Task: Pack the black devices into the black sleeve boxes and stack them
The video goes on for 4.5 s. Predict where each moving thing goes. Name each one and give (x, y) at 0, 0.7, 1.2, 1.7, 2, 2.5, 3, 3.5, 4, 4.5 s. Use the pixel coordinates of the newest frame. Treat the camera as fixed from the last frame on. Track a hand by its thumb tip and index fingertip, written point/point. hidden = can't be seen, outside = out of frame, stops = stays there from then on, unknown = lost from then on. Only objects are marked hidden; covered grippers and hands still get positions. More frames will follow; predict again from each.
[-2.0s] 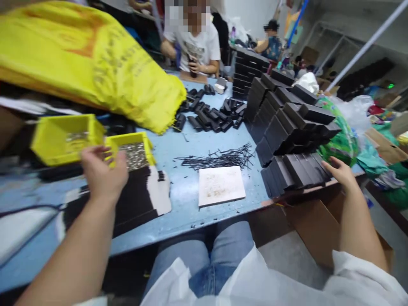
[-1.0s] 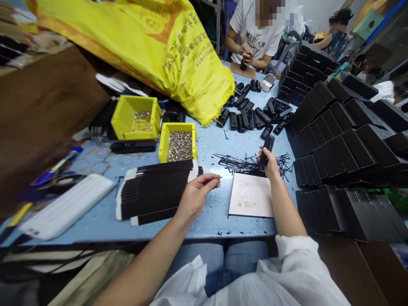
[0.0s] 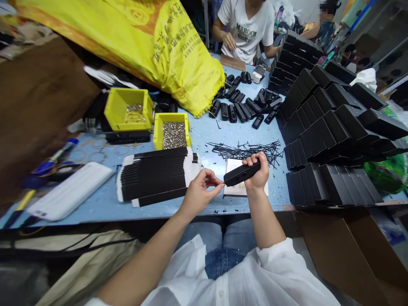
black device: (242, 173) (242, 177) (261, 176) (250, 175) (251, 175) (251, 175) (251, 175) (259, 179) (197, 186) hidden
black sleeve box: (163, 197) (163, 197) (163, 197) (168, 180) (194, 204) (207, 197) (217, 193) (209, 179) (197, 187) (206, 181)
left hand: (223, 185)/(216, 181) (222, 187)/(220, 183) (205, 191)/(201, 179) (178, 187)/(175, 186) (208, 203)/(210, 191) (213, 207)/(213, 188) (226, 202)/(218, 169) (201, 172)/(205, 171) (204, 192)/(189, 175) (213, 188)/(200, 167)
right hand: (261, 154)/(259, 159) (260, 160)/(256, 168) (271, 167)/(267, 172) (259, 162)/(259, 164) (199, 191)/(199, 181) (217, 183)/(213, 173) (222, 193)/(213, 184) (258, 176)/(263, 161) (206, 149)/(204, 145) (223, 148)/(222, 139)

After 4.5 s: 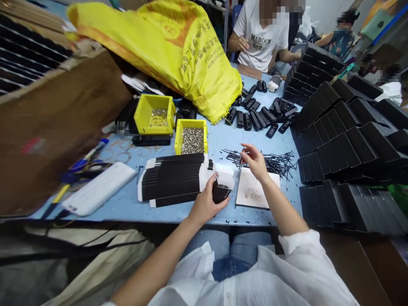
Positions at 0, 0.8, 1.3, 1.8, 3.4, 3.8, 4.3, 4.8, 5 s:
black sleeve box: (221, 189) (233, 195) (245, 203) (394, 223) hidden hidden hidden hidden hidden
black device: hidden hidden hidden hidden (248, 126) (251, 137) (248, 185) (251, 192) (250, 200)
small metal pin: hidden hidden hidden hidden hidden (214, 161) (229, 193) (232, 198) hidden
left hand: (228, 197)/(215, 174) (236, 198)/(223, 169) unknown
right hand: (239, 157)/(238, 148) (233, 189)/(227, 182) (236, 189)/(229, 181) (365, 229)/(397, 213) (248, 135)/(251, 130) (247, 144)/(249, 136) (266, 172)/(262, 175) (268, 177)/(264, 180) (262, 184)/(259, 188)

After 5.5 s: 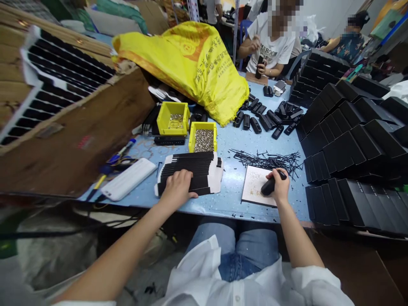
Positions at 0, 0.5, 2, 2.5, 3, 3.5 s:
black device: (271, 184) (277, 183) (277, 183) (277, 183) (265, 185) (225, 191)
black sleeve box: (193, 191) (215, 201) (240, 203) (231, 209) (242, 191) (224, 191)
left hand: (192, 190)/(189, 179) (224, 211)/(228, 199) (240, 211)/(239, 197) (240, 200)/(234, 177) (230, 185)/(234, 185) (229, 196)/(220, 181)
right hand: (274, 174)/(275, 172) (222, 207)/(223, 199) (246, 187)/(237, 184) (259, 194)/(252, 180) (262, 194)/(276, 184) unknown

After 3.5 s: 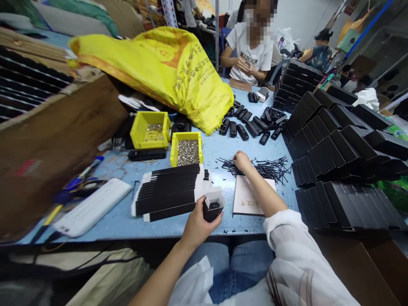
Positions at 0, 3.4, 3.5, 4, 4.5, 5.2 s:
black device: hidden (266, 149) (251, 169) (256, 194) (253, 195) (262, 193)
small metal pin: hidden hidden (211, 170) (235, 202) (233, 205) hidden
left hand: (219, 211)/(208, 195) (201, 158)/(200, 156) (210, 170)/(209, 168) (232, 201)/(231, 199) (234, 205)/(227, 205) (194, 211)/(194, 202)

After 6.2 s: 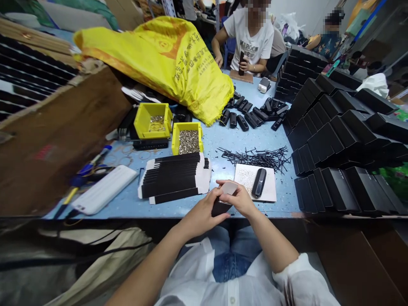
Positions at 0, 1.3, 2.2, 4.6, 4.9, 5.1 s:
black device: (259, 183) (212, 186) hidden hidden hidden hidden
black sleeve box: (222, 202) (211, 193) (220, 191) hidden hidden hidden
black device: hidden hidden hidden (249, 136) (263, 165) (253, 181)
small metal pin: hidden hidden hidden hidden (203, 148) (218, 181)
left hand: (227, 213)/(223, 195) (218, 200)/(203, 183) (225, 196)/(220, 182) (196, 138)/(194, 140) (200, 150)/(202, 148) (215, 181)/(217, 179)
right hand: (220, 197)/(217, 183) (222, 164)/(220, 154) (226, 179)/(224, 171) (254, 139)/(255, 133) (260, 164)/(256, 165) (254, 180)/(249, 179)

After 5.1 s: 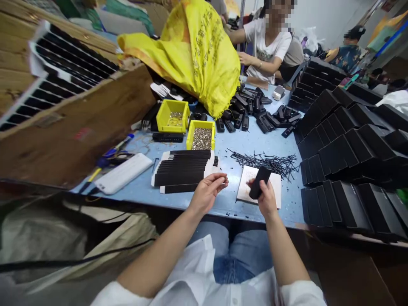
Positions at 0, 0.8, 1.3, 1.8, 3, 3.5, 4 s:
black device: (259, 183) (252, 185) (255, 185) (256, 190) (228, 184) (248, 189) (255, 194)
small metal pin: (226, 178) (237, 193) (235, 194) (237, 197) hidden hidden hidden
left hand: (224, 178)/(225, 176) (236, 193)/(226, 193) (235, 193)/(223, 191) (235, 198)/(231, 193) (213, 191)/(213, 200) (190, 128)/(187, 123) (208, 136)/(207, 137)
right hand: (261, 182)/(256, 180) (266, 172)/(263, 177) (267, 173)/(264, 176) (268, 179)/(264, 184) (238, 169)/(239, 176) (253, 174)/(252, 179) (258, 184)/(259, 187)

